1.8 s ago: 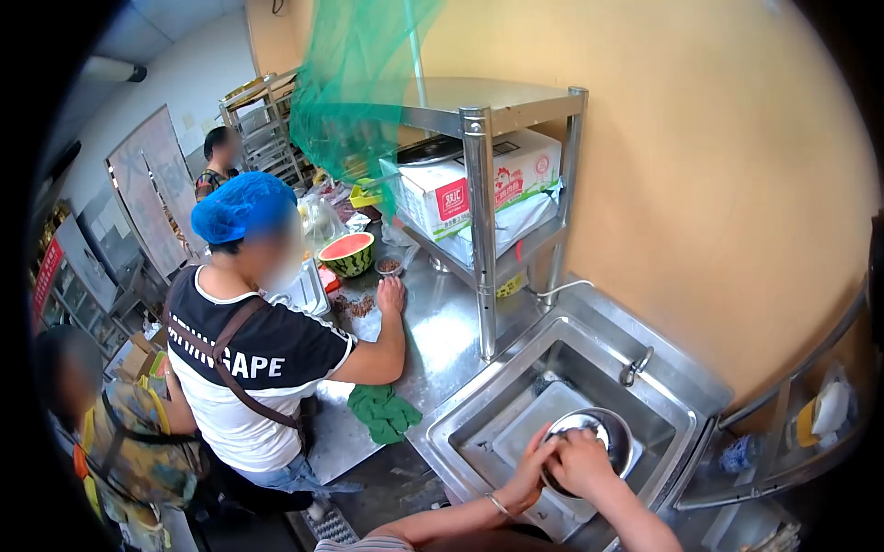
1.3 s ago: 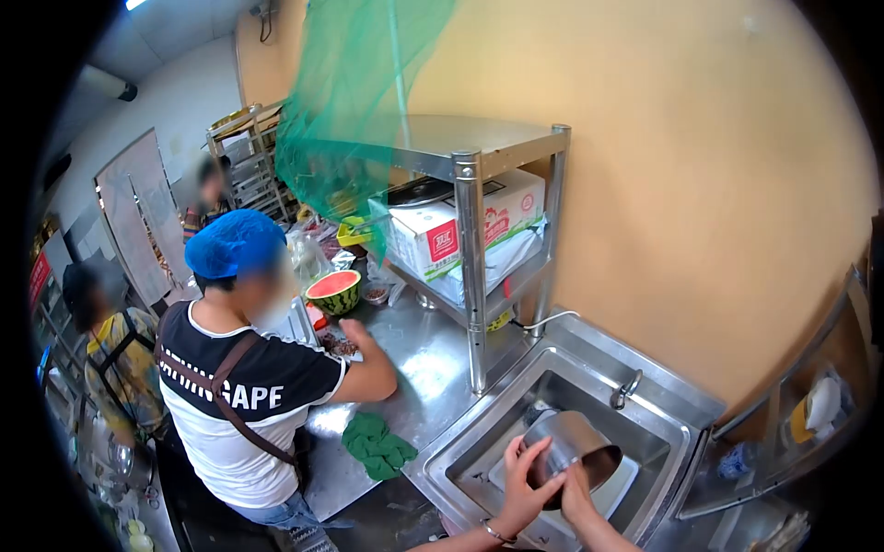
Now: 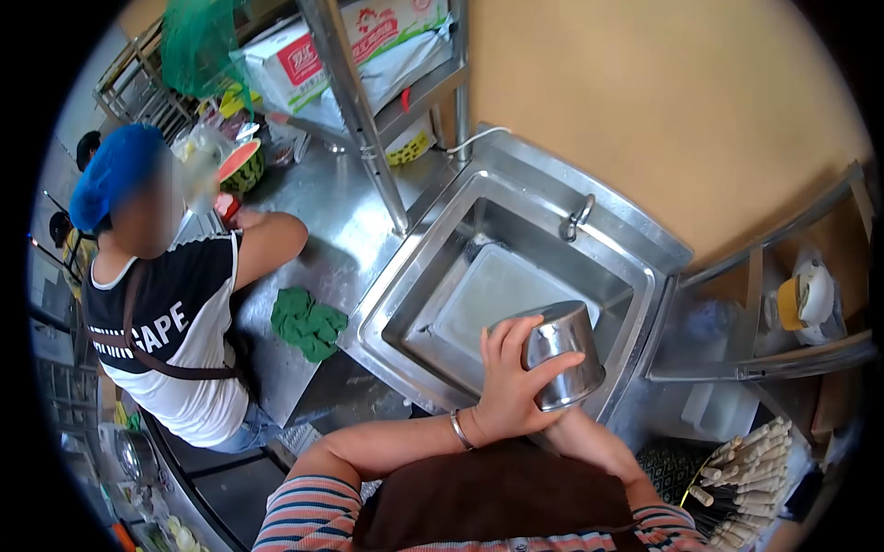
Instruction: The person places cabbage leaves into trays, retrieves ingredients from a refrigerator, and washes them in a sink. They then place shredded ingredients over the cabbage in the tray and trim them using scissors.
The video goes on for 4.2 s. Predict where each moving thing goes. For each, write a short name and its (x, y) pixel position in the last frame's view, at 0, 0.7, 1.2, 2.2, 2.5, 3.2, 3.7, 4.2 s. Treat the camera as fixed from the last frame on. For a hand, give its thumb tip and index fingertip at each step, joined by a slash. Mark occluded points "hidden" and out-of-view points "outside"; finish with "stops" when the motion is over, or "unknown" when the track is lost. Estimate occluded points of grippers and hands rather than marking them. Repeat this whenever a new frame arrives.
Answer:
steel bowl of brown shreds: (559, 355) (502, 325) (551, 324) (566, 371) (395, 445) (264, 526) (238, 529) (204, 526)
left hand: (567, 399)/(580, 358) (464, 320)/(465, 297) (559, 369)/(542, 317) (566, 386)/(560, 352) (372, 432)/(373, 399) (266, 543)/(262, 528) outside outside
right hand: (519, 334)/(507, 326) (481, 332)/(477, 309) (516, 329)/(503, 316) (535, 361)/(516, 350) (373, 468)/(366, 443) (241, 536)/(222, 523) (230, 516)/(226, 515) (198, 516)/(199, 515)

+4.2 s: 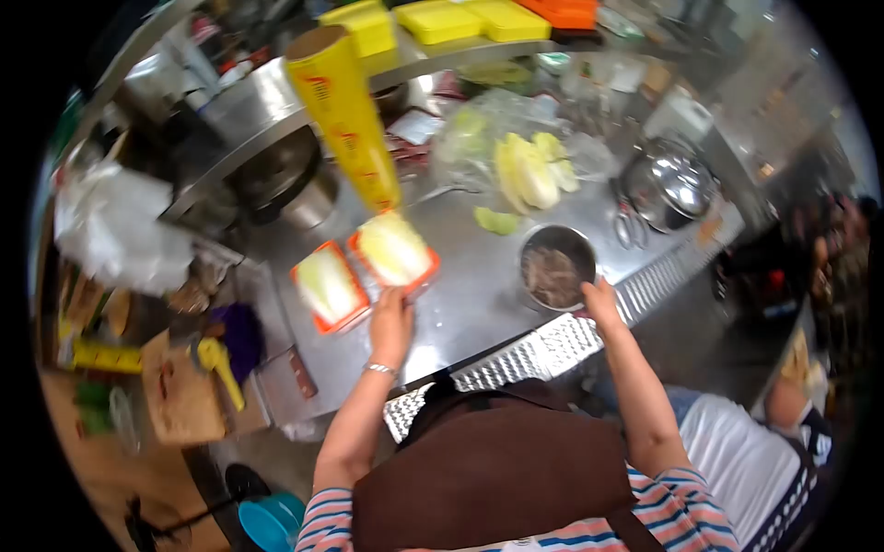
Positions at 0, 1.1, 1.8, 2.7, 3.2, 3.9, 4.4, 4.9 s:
orange tray of cabbage leaves: (394, 254) (425, 292) stops
thin brown shredded strip: hidden hidden (515, 204) (392, 263) (395, 237) (397, 239) (402, 241) (406, 241)
left hand: (409, 307)/(405, 294) (415, 309)/(418, 297) (483, 222)/(486, 196) (389, 293)/(391, 288) (421, 282)/(410, 253) (423, 284)/(409, 258) (415, 280)/(408, 260) (412, 279)/(406, 259)
right hand: (583, 285)/(578, 274) (532, 264)/(540, 264) (539, 201)/(542, 208) (438, 269)/(443, 265) (431, 261)/(429, 253) (428, 267)/(422, 252) (433, 259)/(429, 253) (441, 264)/(438, 261)

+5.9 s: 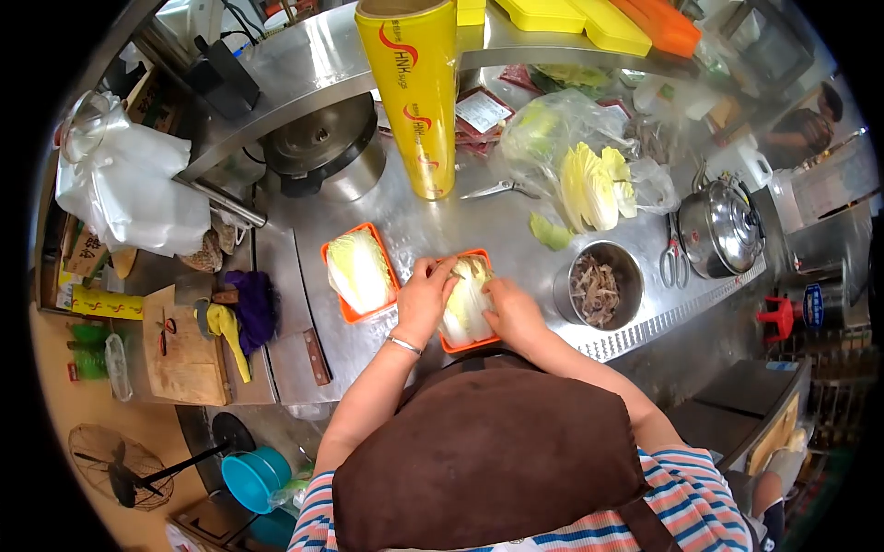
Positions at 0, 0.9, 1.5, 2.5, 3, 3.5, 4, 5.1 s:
thin brown shredded strip: (466, 262) (448, 270) (458, 264) (458, 264) (458, 264) (458, 264) (458, 264) hidden
brown shredded strip: hidden hidden hidden (606, 274) (607, 289) (606, 272) (492, 299) (456, 273)
left hand: (455, 280)/(452, 260) (428, 290)/(429, 283) (428, 280)/(426, 275) (499, 293)/(505, 277) (500, 311)/(505, 297) (591, 280)/(601, 259) (493, 332)/(488, 306) (429, 277)/(427, 271)
right hand: (487, 309)/(487, 286) (473, 298)/(468, 261) (471, 298)/(468, 261) (616, 277)/(614, 270) (621, 295)/(620, 286) (643, 265)/(640, 255) (516, 313)/(513, 307) (482, 265)/(478, 257)

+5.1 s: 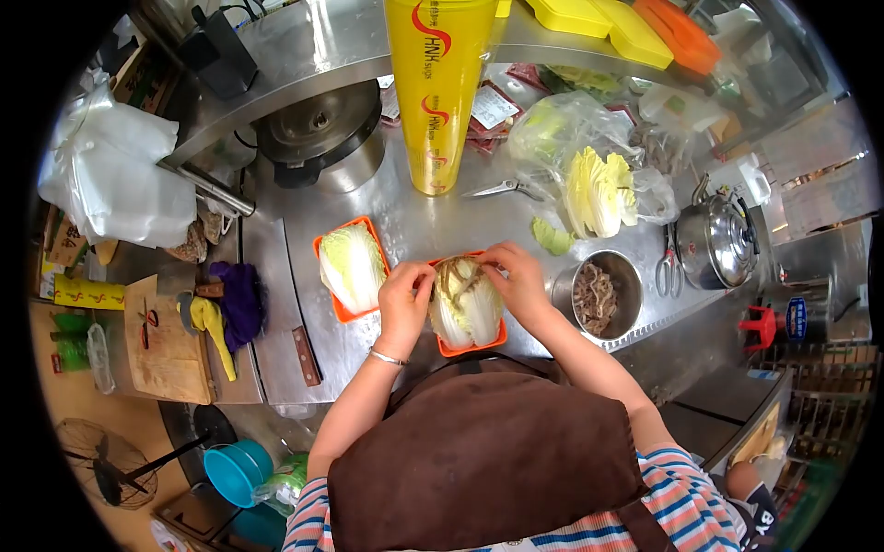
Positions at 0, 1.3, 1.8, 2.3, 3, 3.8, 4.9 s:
clump of brown shredded strips: hidden hidden hidden (615, 280) (491, 283) (465, 269) (470, 265)
left hand: (430, 280)/(430, 274) (434, 280)/(439, 271) (432, 281)/(436, 268) (433, 277)/(436, 265) (472, 273)/(498, 288) (432, 281)/(432, 268) (478, 291)/(472, 272)
right hand: (486, 269)/(482, 261) (482, 266)/(478, 262) (584, 279)/(587, 272) (632, 279)/(628, 276) (529, 283)/(525, 279) (510, 278)/(513, 267) (502, 279)/(492, 258)

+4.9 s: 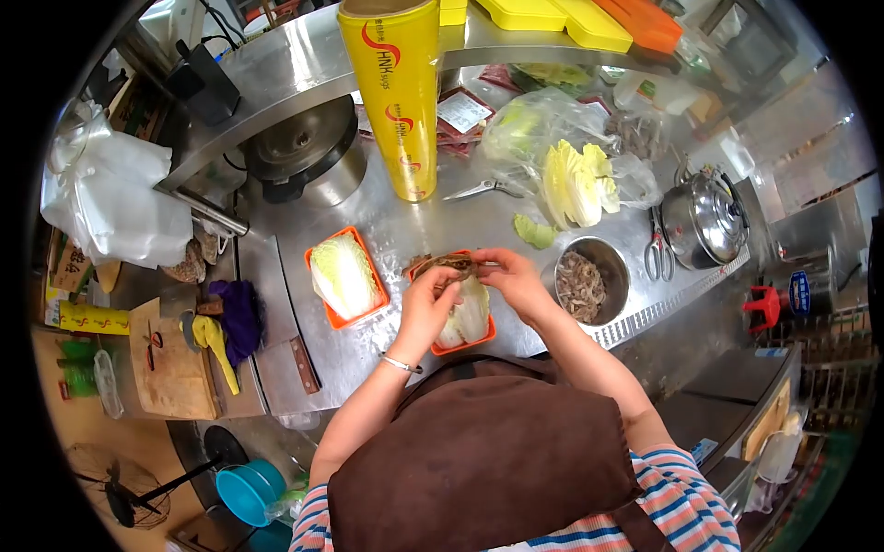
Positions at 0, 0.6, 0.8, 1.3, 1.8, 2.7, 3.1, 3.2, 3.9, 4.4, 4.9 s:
steel bowl of brown shreds: (588, 282) (588, 282) (588, 282) (588, 282) (588, 282) (588, 282) (588, 282) (588, 282) (588, 282) (595, 275) (640, 229)
orange tray of cabbage leaves: (459, 306) (459, 306) (459, 306) (459, 306) (459, 306) (459, 306) (459, 306) (459, 306) (459, 306) (471, 302) (530, 284)
long brown shredded strands: hidden hidden hidden hidden (611, 270) (603, 246) (533, 237) (535, 239) (443, 303) (459, 314) (525, 292)
left hand: (461, 288)/(455, 270) (429, 287)/(420, 277) (416, 296)/(408, 280) (419, 315)/(412, 300) (429, 308)/(428, 294) (569, 234)/(578, 230) (518, 203)/(535, 198) (514, 200)/(532, 195) (406, 296)/(400, 280) (435, 320)/(423, 299) (500, 306)/(485, 287)
right hand: (484, 274)/(473, 255) (505, 271)/(498, 255) (585, 265)/(584, 254) (587, 300)/(586, 288) (635, 258)/(633, 257) (652, 245)/(646, 241) (604, 269)/(609, 255) (566, 268)/(572, 248) (541, 294)/(538, 270) (628, 277)/(630, 256) (653, 220)/(654, 205)

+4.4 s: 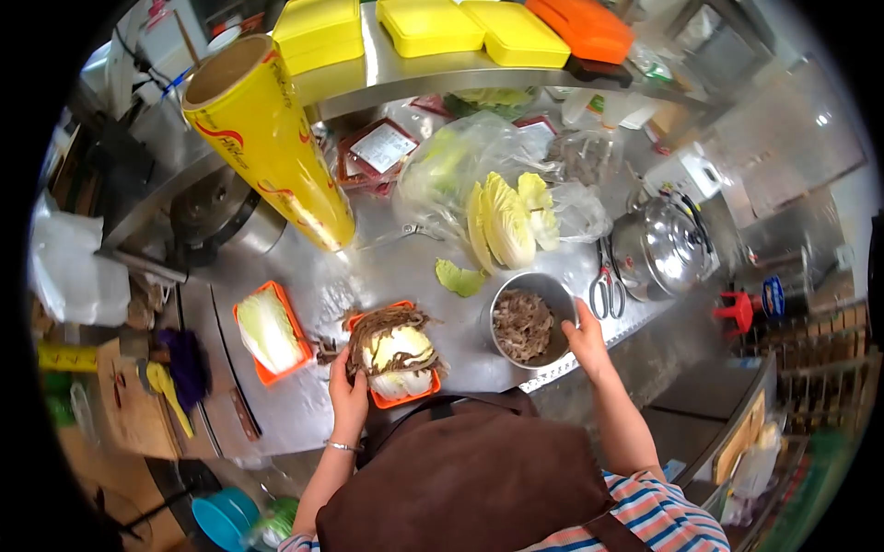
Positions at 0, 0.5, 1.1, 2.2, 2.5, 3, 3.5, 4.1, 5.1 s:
steel bowl of brown shreds: (530, 320) (575, 275) (588, 279) (588, 279) (588, 279) (588, 279) (588, 279) hidden hidden
orange tray of cabbage leaves: (395, 355) (460, 331) stops
long brown shredded strands: (387, 364) (449, 345) (450, 348) (468, 342) (477, 362) (453, 323) (452, 322) (454, 336) (454, 336)
left hand: (361, 372)/(349, 350) (419, 363)/(403, 343) (406, 388)/(392, 368) (442, 365)/(435, 358) (433, 383)/(430, 375) (414, 341)/(410, 338) (422, 341)/(418, 339) (416, 342)/(406, 335) (416, 362)/(405, 357)
right hand: (567, 322)/(570, 297) (593, 262)/(594, 244) (510, 314)/(502, 310) (509, 336)/(507, 326) (524, 340)/(519, 334) (489, 307)/(488, 300) (483, 308)/(483, 303) (608, 510)/(560, 524) (454, 327)/(410, 360)

